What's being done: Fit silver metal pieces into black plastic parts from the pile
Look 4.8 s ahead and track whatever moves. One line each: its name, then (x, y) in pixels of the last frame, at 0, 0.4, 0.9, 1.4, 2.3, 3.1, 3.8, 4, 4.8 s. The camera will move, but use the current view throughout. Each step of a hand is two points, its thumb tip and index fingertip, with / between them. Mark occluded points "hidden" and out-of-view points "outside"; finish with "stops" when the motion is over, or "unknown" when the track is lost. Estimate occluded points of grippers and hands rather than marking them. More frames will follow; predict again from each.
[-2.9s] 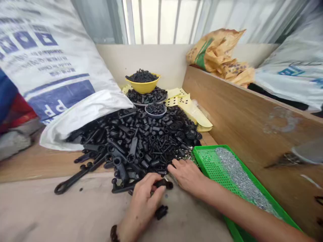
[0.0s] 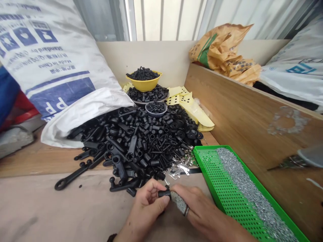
black plastic cylindrical socket: (165, 194) (162, 209) (160, 204) (160, 204) (160, 204) hidden hidden hidden hidden
black plastic cylindrical socket: hidden hidden hidden (155, 178) (164, 185) (167, 191) stops
left hand: (172, 197)/(164, 194) (157, 199)/(161, 207) (157, 189)/(162, 190) (152, 180)/(156, 176) (162, 187)/(166, 183) (164, 197)/(172, 191) (168, 191)/(170, 192) (168, 194)/(171, 192) (170, 194)/(170, 193)
right hand: (181, 200)/(173, 206) (190, 199)/(173, 190) (177, 177)/(169, 176) (183, 175)/(172, 175) (182, 191)/(174, 199) (181, 195)/(173, 202) (189, 200)/(173, 201) (187, 204)/(171, 200) (185, 202)/(171, 201)

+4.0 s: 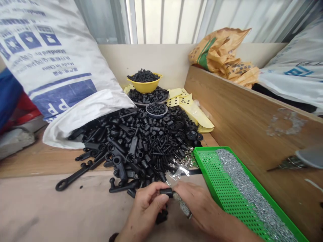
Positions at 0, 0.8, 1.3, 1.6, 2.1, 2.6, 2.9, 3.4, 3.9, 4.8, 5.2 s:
black plastic cylindrical socket: (166, 192) (167, 194) (168, 194) (169, 194) (170, 198) (172, 198) (172, 199) (170, 196) (167, 193) stops
left hand: (169, 194)/(172, 192) (171, 194)/(171, 193) (169, 197)/(172, 194) (171, 197)/(174, 195) (171, 200)/(176, 201) (172, 200)/(177, 200) (170, 201)/(177, 198) (170, 198)/(176, 197) (166, 194)/(173, 193) (165, 197)/(171, 194) (165, 196)/(172, 196)
right hand: (187, 205)/(172, 201) (186, 203)/(172, 201) (184, 199)/(181, 209) (182, 201)/(178, 209) (193, 206)/(181, 206) (195, 212)/(178, 210) (195, 212)/(179, 208) (187, 207)/(179, 210) (185, 206)/(173, 205) (179, 200)/(179, 210) (181, 206)/(174, 211)

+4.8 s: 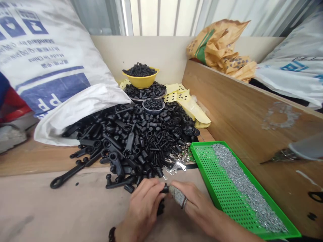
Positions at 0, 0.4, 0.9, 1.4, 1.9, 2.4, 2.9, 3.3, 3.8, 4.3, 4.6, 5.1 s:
black plastic cylindrical socket: (164, 189) (162, 190) (156, 183) (160, 188) hidden hidden hidden hidden hidden hidden hidden hidden
black plastic cylindrical socket: hidden hidden hidden hidden hidden (160, 186) (164, 182) (160, 174) (164, 176) (165, 176) (168, 179) (169, 187)
left hand: (161, 192)/(167, 189) (161, 191)/(168, 191) (155, 185)/(160, 183) (156, 190)/(161, 193) (183, 206)/(179, 204) (212, 220)/(202, 203) (165, 186)/(171, 180) (160, 180)/(164, 171) (164, 181)/(170, 173) (168, 184)/(170, 169) (170, 186)/(172, 175) (169, 192)/(181, 183)
right hand: (174, 195)/(174, 204) (176, 200)/(170, 205) (182, 195)/(163, 190) (188, 196)/(174, 188) (194, 185)/(178, 178) (179, 166)/(173, 165) (176, 165)/(172, 165) (188, 166)/(175, 162) (186, 181)/(173, 180) (171, 178)/(176, 179) (180, 179)/(174, 178) (192, 188)/(177, 185)

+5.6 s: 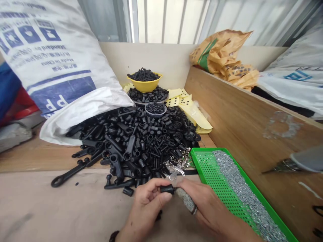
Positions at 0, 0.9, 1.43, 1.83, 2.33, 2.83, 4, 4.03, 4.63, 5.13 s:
black plastic cylindrical socket: (167, 190) hidden hidden hidden (169, 179) (171, 171) (185, 182) (185, 183) (184, 194) (193, 200)
left hand: (170, 194)/(171, 189) (163, 194)/(176, 193) unknown
right hand: (186, 197)/(176, 199) (174, 196)/(177, 206) (177, 186)/(169, 187) unknown

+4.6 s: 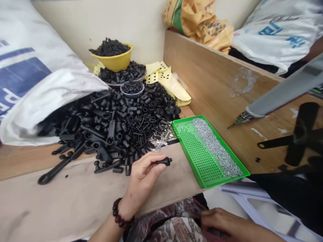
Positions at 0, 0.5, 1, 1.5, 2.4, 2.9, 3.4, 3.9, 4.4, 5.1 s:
black plastic cylindrical socket: (164, 161) (171, 163) (157, 167) (145, 169) hidden hidden hidden hidden hidden hidden
left hand: (163, 164)/(168, 160) (171, 166)/(175, 161) (156, 169)/(161, 163) (142, 171)/(147, 168) (135, 160)/(147, 153) (135, 157)/(141, 157) (136, 155)/(141, 156) (137, 154)/(143, 154) (143, 154)/(149, 152) (145, 152)/(151, 150)

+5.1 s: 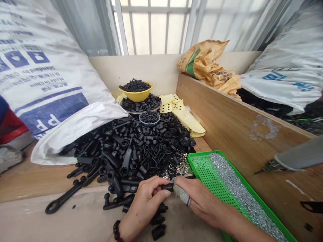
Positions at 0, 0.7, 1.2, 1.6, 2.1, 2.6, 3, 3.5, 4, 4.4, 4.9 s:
black plastic cylindrical socket: (168, 188) (168, 195) (162, 188) hidden hidden hidden hidden hidden hidden hidden hidden
black plastic cylindrical socket: hidden hidden hidden hidden hidden hidden hidden hidden hidden (150, 189) (161, 195)
small black pin: hidden hidden hidden hidden hidden hidden hidden (171, 183) (170, 184) (165, 185) (167, 192)
left hand: (165, 190)/(172, 187) (166, 195)/(174, 195) (161, 189)/(166, 188) (158, 188)/(165, 190) (161, 189)/(168, 188) (163, 189)/(169, 190) (161, 188)/(167, 191) (147, 198)/(154, 200) (147, 196)/(153, 198) (148, 192)/(154, 184) (162, 198)/(166, 191)
right hand: (183, 192)/(177, 198) (179, 199)/(175, 207) (186, 186)/(172, 183) (180, 187)/(171, 188) (181, 195)/(169, 193) (184, 194)/(171, 193) (182, 192)/(174, 195) (187, 198)/(173, 198) (192, 200)/(174, 192) (174, 193)/(171, 191) (172, 199)/(168, 199)

